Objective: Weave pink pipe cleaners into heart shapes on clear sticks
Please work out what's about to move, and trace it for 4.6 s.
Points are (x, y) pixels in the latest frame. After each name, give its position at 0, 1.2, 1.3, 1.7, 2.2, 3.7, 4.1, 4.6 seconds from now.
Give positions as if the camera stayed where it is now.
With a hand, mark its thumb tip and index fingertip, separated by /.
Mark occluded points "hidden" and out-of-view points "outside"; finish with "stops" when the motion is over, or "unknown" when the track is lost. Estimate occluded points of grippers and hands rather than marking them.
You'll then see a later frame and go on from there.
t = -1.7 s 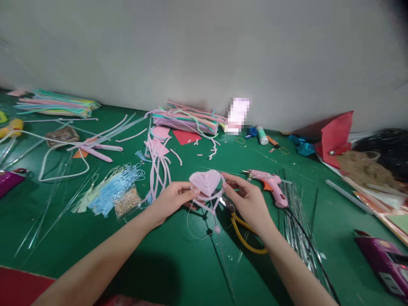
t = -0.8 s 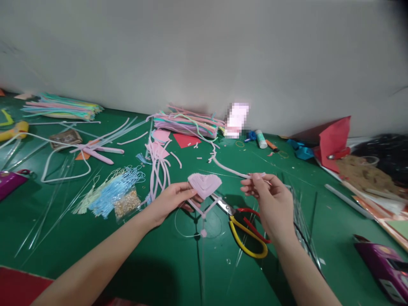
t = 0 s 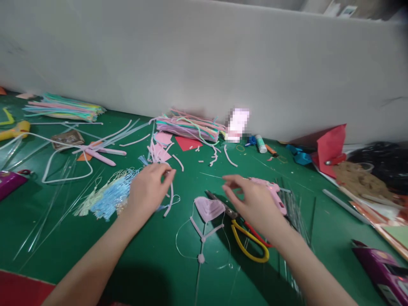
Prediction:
long pink pipe cleaner: (171, 185) (139, 177) (140, 178) (155, 188) (143, 204) (170, 179) (168, 181) (163, 179)
long pink pipe cleaner with bent tip: hidden (189, 177) (185, 176) (204, 175) (195, 162) (291, 189) (282, 189) (282, 182)
left hand: (177, 174)/(174, 176) (156, 165)/(150, 168) (158, 165)/(153, 170) (171, 177)/(169, 180) (156, 194)/(151, 190) (201, 193)/(200, 194) (189, 196)/(174, 202) (203, 207)/(200, 197)
right hand: (225, 187)/(222, 180) (214, 205)/(210, 198) (213, 204)/(209, 197) (194, 180)/(192, 177) (192, 160)/(187, 164) (297, 176)/(291, 190) (286, 176)/(279, 190) (284, 178)/(271, 188)

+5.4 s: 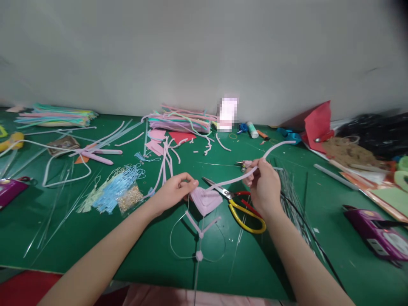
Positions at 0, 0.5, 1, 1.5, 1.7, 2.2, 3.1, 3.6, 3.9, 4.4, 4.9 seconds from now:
pink pipe cleaner heart on clear stick: (204, 214) (201, 199) (205, 192) (202, 185) (200, 185) (200, 185) (202, 185) (202, 186) (203, 190) (200, 184) (199, 186)
long pink pipe cleaner with bent tip: (256, 167) (254, 167) (262, 170) (256, 172) (253, 183) (259, 179) (258, 179) (257, 179) (260, 179) (259, 178) (256, 179)
left hand: (199, 184)/(194, 190) (195, 178)/(194, 179) (195, 167)/(199, 170) (195, 174)/(193, 168) (193, 171)/(193, 169) (193, 171)/(192, 170) (194, 172)/(195, 171) (198, 180)/(198, 171) (198, 179)/(199, 175) (197, 177)/(195, 173) (197, 179)/(195, 178)
right hand: (258, 156)/(253, 167) (256, 158)/(252, 167) (266, 161)/(258, 173) (236, 174)/(236, 176) (226, 182)/(227, 181) (249, 174)/(250, 171) (244, 178)/(243, 174) (239, 179)/(237, 174) (242, 179)/(242, 174) (245, 176)/(246, 172) (241, 178)/(239, 173)

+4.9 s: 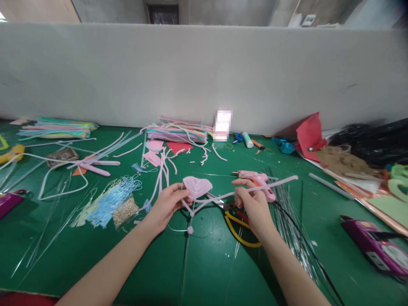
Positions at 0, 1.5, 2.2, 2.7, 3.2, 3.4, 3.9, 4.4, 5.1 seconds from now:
pink pipe cleaner heart on clear stick: (195, 198) (201, 201) (197, 200) (199, 197) (198, 195) (198, 196) (199, 197) (201, 202) (205, 199)
long pink pipe cleaner with bent tip: (250, 190) (265, 221) (254, 225) (252, 224) (256, 225) (256, 215) (257, 206) (250, 207) (254, 202)
left hand: (193, 191)/(191, 189) (202, 200)/(203, 190) (202, 197)/(201, 196) (196, 194)/(198, 196) (197, 199)/(200, 193) (196, 200)/(199, 192) (197, 200)/(198, 192) (204, 207)/(201, 201) (201, 203)/(199, 196)
right hand: (235, 189)/(234, 184) (206, 203)/(204, 206) (205, 206)/(205, 203) (211, 199)/(212, 202) (210, 202)/(211, 197) (212, 202)/(212, 196) (214, 197)/(216, 201) (208, 206)/(208, 208) (209, 203)/(212, 206)

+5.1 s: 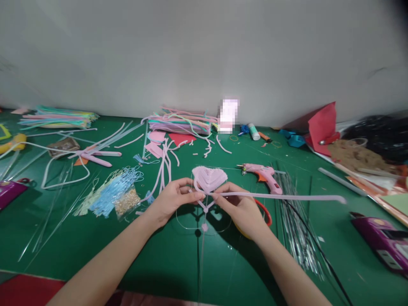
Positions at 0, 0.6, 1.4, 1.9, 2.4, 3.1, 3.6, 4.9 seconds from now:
long pink pipe cleaner with bent tip: (261, 196) (263, 213) (262, 206) (260, 209) (259, 211) (262, 215) (261, 212) (256, 200)
left hand: (205, 196)/(202, 188) (205, 193)/(202, 190) (205, 193)/(195, 178) (203, 192)/(197, 196) (203, 191)/(197, 193) (204, 193)/(198, 196) (204, 194)/(197, 197) (201, 186)/(200, 186)
right hand: (213, 196)/(215, 199) (211, 195)/(216, 193) (208, 195)/(209, 201) (208, 195)/(209, 200) (213, 192)/(211, 199) (210, 193)/(210, 198) (210, 192)/(211, 199) (229, 180)/(210, 191)

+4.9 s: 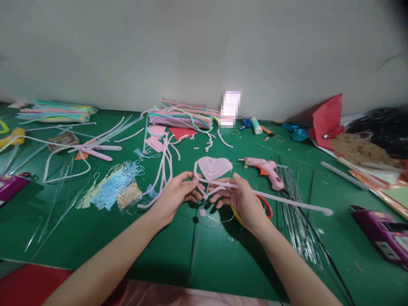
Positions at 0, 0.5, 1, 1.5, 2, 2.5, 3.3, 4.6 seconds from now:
pink pipe cleaner heart on clear stick: (211, 180) (209, 179) (209, 179) (207, 178) (212, 181) (215, 184) (218, 181) (204, 197)
long pink pipe cleaner with bent tip: (258, 193) (264, 194) (269, 196) (260, 200) (261, 196) (261, 197) (261, 194) (258, 202)
left hand: (202, 179)/(201, 180) (198, 177)/(199, 176) (199, 175)/(200, 177) (203, 182)/(200, 176) (208, 186)/(204, 180) (211, 190)/(208, 183) (203, 182)/(202, 182) (212, 198)/(213, 200)
right hand: (231, 173)/(212, 185) (237, 171)/(225, 178) (227, 175)/(226, 179) (217, 184)/(220, 188) (213, 188)/(212, 191) (211, 189)/(211, 192) (218, 180)/(213, 191) (203, 204)/(204, 212)

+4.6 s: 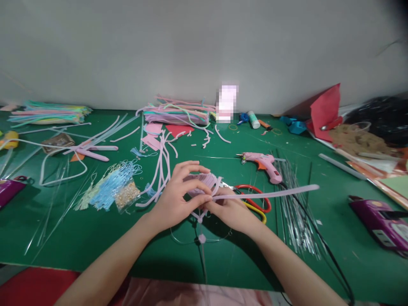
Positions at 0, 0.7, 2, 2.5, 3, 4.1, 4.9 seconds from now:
pink pipe cleaner heart on clear stick: (201, 194) (209, 182) (202, 178) (197, 175) (194, 171) (196, 172) (210, 191)
long pink pipe cleaner with bent tip: (255, 196) (267, 196) (256, 173) (267, 183) (269, 186) (265, 201) (211, 144)
left hand: (209, 195)/(210, 197) (206, 187)/(201, 189) (203, 180)/(201, 187) (198, 176)/(199, 183) (195, 171)/(197, 180) (199, 175)/(199, 179) (209, 194)/(209, 198)
right hand: (200, 200)/(202, 209) (212, 182)/(211, 198) (228, 173)/(229, 174) (216, 185)/(213, 188) (221, 183)/(218, 183) (217, 186)/(210, 186) (204, 152)/(203, 145)

